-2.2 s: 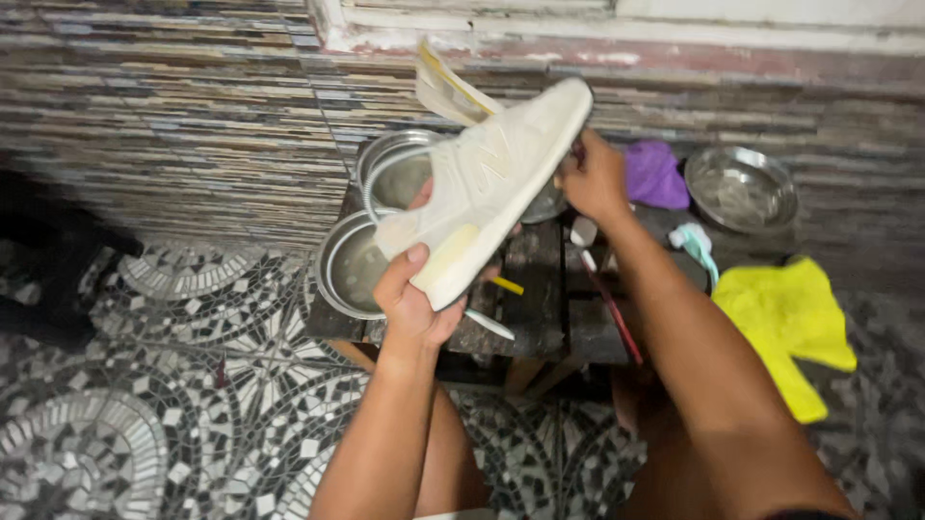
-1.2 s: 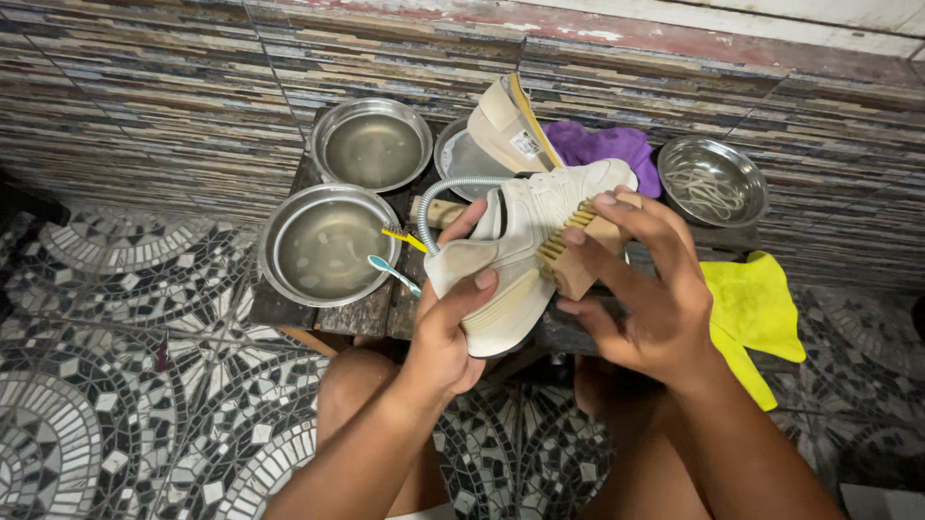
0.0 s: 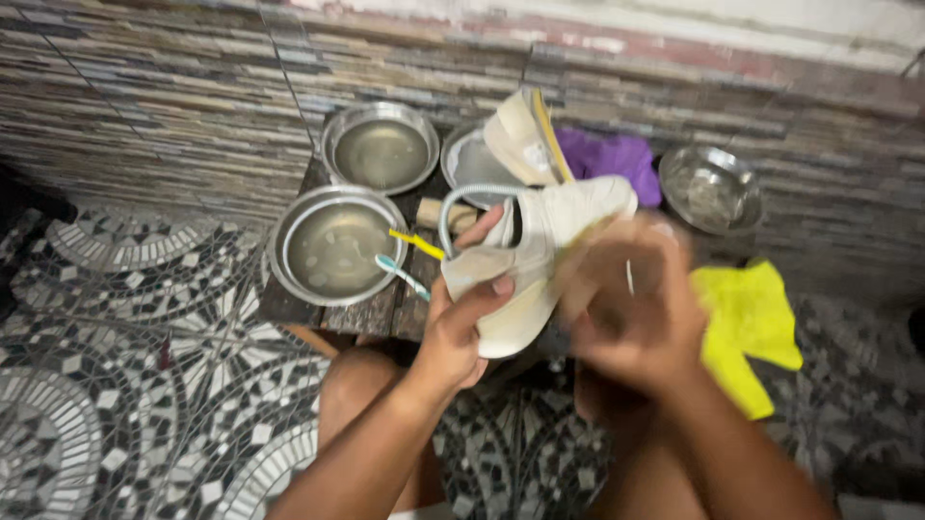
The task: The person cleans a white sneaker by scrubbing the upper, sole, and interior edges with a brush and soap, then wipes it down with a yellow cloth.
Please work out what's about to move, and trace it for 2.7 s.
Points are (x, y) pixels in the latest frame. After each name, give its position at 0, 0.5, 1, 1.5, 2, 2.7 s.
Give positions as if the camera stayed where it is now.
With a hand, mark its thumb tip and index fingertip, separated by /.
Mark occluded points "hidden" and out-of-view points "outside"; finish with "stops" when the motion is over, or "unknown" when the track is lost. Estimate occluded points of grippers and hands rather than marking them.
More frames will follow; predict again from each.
white sneaker with clipped-on insole: (532, 256) (531, 259) (536, 264) (540, 257) (545, 269) (549, 280)
wooden scrub brush with yellow bristles: (585, 253) (615, 223) (582, 252) (563, 303) (587, 268) (605, 242)
left hand: (508, 295)/(500, 218) (512, 301)/(504, 221) (515, 311)/(507, 223) (494, 290)/(522, 254) (503, 285)/(516, 223) (510, 290)/(524, 227)
right hand: (605, 286)/(590, 269) (598, 271)/(624, 236) (577, 297)/(585, 279) (569, 358)/(564, 313) (589, 307)/(615, 252) (584, 295)/(591, 254)

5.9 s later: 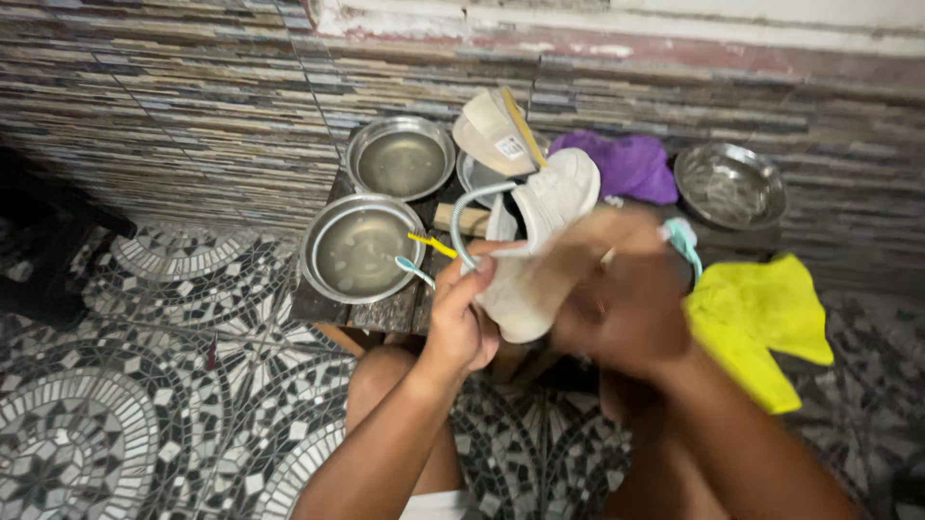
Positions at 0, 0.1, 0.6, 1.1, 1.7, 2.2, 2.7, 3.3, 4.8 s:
wooden scrub brush with yellow bristles: (567, 267) (584, 253) (586, 237) (566, 260) (596, 227) (564, 252) (548, 285) (537, 291) (516, 298)
left hand: (491, 273)/(517, 256) (485, 273)/(512, 257) (472, 278)/(504, 262) (469, 272)/(494, 257) (454, 268)/(487, 253) (476, 271)/(496, 257) (485, 287)/(508, 269) (486, 282)/(510, 272) (486, 277)/(513, 265)
right hand: (548, 332)/(545, 291) (562, 306)/(556, 271) (571, 276)/(574, 264) (567, 254)/(572, 213) (571, 270)/(579, 240) (567, 259)/(575, 214) (551, 269)/(554, 246) (539, 342)/(526, 320) (504, 357)/(496, 325)

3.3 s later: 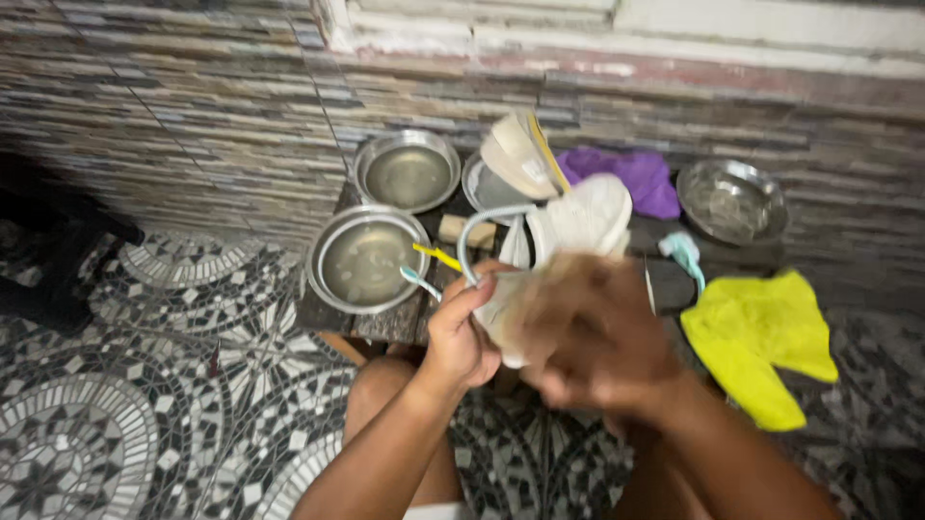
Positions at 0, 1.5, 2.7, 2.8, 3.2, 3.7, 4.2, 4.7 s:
white sneaker with clipped-on insole: (556, 246) (545, 242) (545, 244) (541, 253) (540, 253) (542, 254) (544, 260) (546, 271)
wooden scrub brush with yellow bristles: (541, 300) (520, 307) (560, 278) (588, 253) (563, 284) (589, 258) (613, 233) (594, 229)
left hand: (490, 291)/(514, 282) (490, 286)/(517, 275) (481, 287)/(510, 272) (476, 288)/(506, 273) (464, 278)/(497, 260) (461, 272)/(500, 258) (472, 283)/(512, 267) (479, 297)/(527, 270)
right hand: (542, 352)/(530, 330) (507, 366)/(499, 334) (599, 274)/(571, 270) (566, 294)/(570, 266) (559, 293)/(562, 261) (571, 312)/(574, 287) (577, 280)/(578, 240) (579, 293)/(581, 263)

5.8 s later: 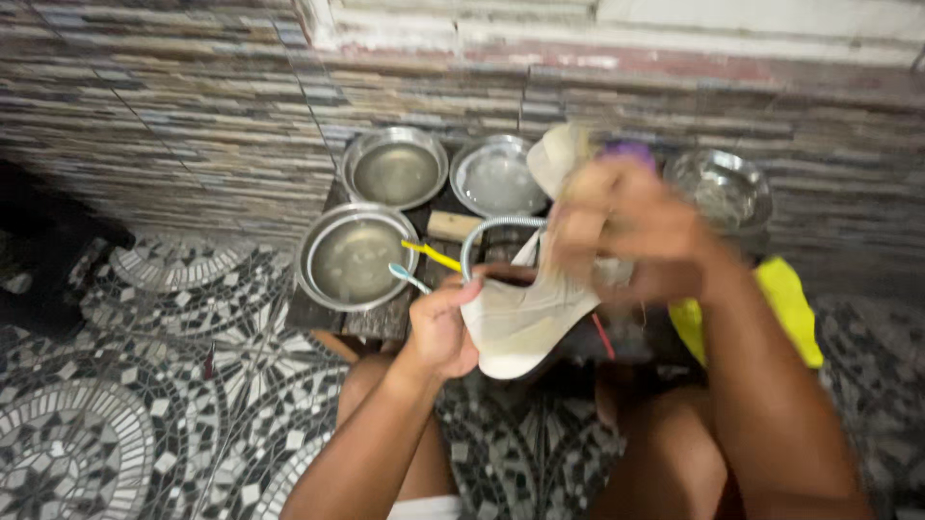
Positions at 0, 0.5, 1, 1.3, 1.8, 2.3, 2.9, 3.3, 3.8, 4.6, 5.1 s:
white sneaker with clipped-on insole: (546, 296) (525, 296) (527, 290) (546, 266) (531, 264) (532, 270) (522, 254) (540, 232) (522, 261) (527, 262) (538, 244)
wooden scrub brush with yellow bristles: (578, 217) (547, 260) (554, 287) (532, 305) (580, 262) (581, 245) (564, 256) (495, 311) (569, 253) (575, 227) (723, 144)
left hand: (475, 292)/(526, 281) (470, 284)/(517, 275) (471, 283)/(519, 274) (470, 282)/(519, 271) (468, 279)/(514, 258) (472, 278)/(511, 256) (462, 275)/(503, 248) (469, 276)/(503, 249) (461, 274)/(504, 246) (471, 255)/(512, 243) (454, 256)/(504, 243)
right hand: (574, 307)/(552, 279) (559, 342)/(536, 329) (565, 343)/(544, 310) (553, 347)/(533, 311) (549, 290)/(532, 277) (535, 283)/(527, 272) (533, 278)/(526, 271) (495, 344)/(497, 299) (529, 282)/(531, 245) (513, 368)/(500, 345) (759, 188)/(749, 139)

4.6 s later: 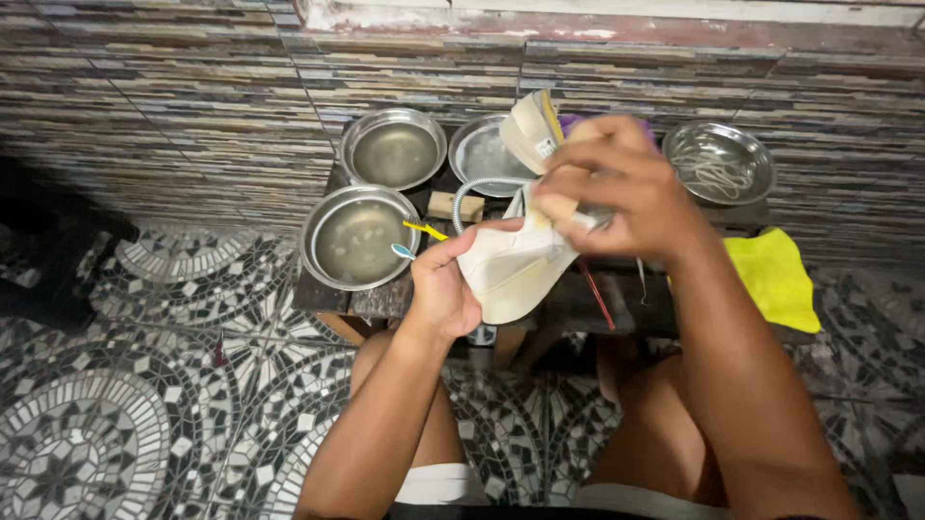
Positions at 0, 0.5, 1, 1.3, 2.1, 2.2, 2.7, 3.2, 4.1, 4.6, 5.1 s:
white sneaker with clipped-on insole: (529, 248) (540, 230) (464, 186) (453, 179) (490, 185) (510, 191) (525, 221) (531, 220) (515, 218) (508, 218) (525, 223)
wooden scrub brush with yellow bristles: (568, 185) (705, 119) (603, 227) (529, 244) (652, 250) (653, 244) (637, 241) (638, 237) (630, 238) stops
yellow cloth: (769, 279) (769, 279) (769, 279) (769, 279) (769, 279) (769, 279) (769, 279) (769, 279) (779, 293) (829, 289) outside
left hand: (474, 242)/(514, 230) (457, 242)/(506, 229) (371, 245)/(417, 197) (355, 247)/(404, 200) (398, 255)/(444, 198) (417, 257)/(464, 199) (441, 276)/(485, 226) (450, 271)/(494, 223) (431, 271)/(475, 228) (424, 273)/(469, 226) (438, 275)/(481, 229)
right hand: (516, 346)/(503, 324) (755, 166)/(744, 119) (608, 225)/(608, 210) (519, 264)/(545, 249) (657, 265)/(673, 257) (649, 256)/(667, 251) (636, 238)/(645, 235) (631, 257)/(642, 239) (846, 271)/(850, 286) unknown

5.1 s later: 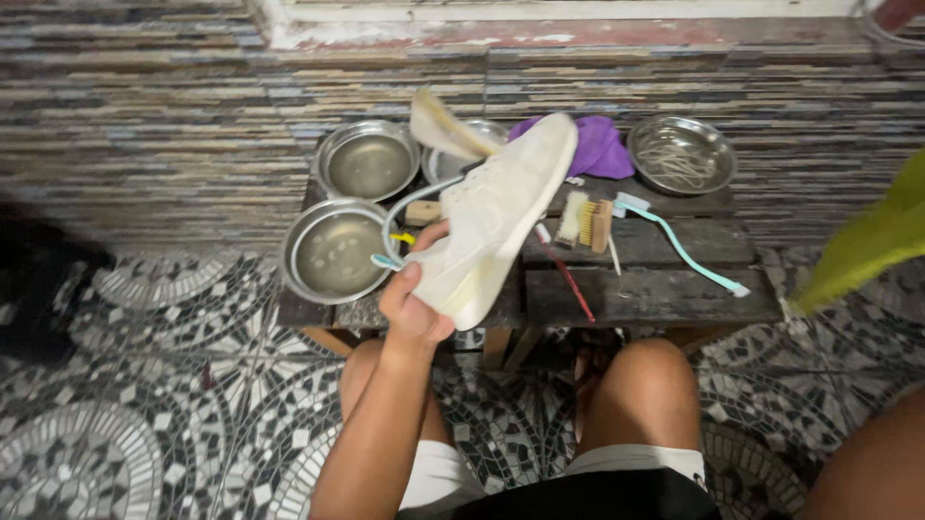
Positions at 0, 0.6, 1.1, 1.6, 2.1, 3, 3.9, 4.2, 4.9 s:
white sneaker with clipped-on insole: (491, 221) (480, 290) (477, 229) (510, 208) (543, 209) (501, 195) (472, 196) (490, 201) (523, 187)
yellow cloth: (867, 243) (529, 202) (649, 241) (572, 262) (480, 286) (572, 228) (654, 218) (593, 236) (567, 207)
left hand: (411, 279)/(450, 231) (452, 271)/(468, 264) (413, 227)/(453, 218) (420, 197)/(478, 199) (486, 211)/(492, 220) (451, 206)/(467, 211) (433, 214)/(451, 220) (444, 241)/(463, 239) (473, 226)/(492, 244)
right hand: (755, 130)/(758, 135) (485, 321)/(478, 307) (804, 212)/(816, 208) unknown

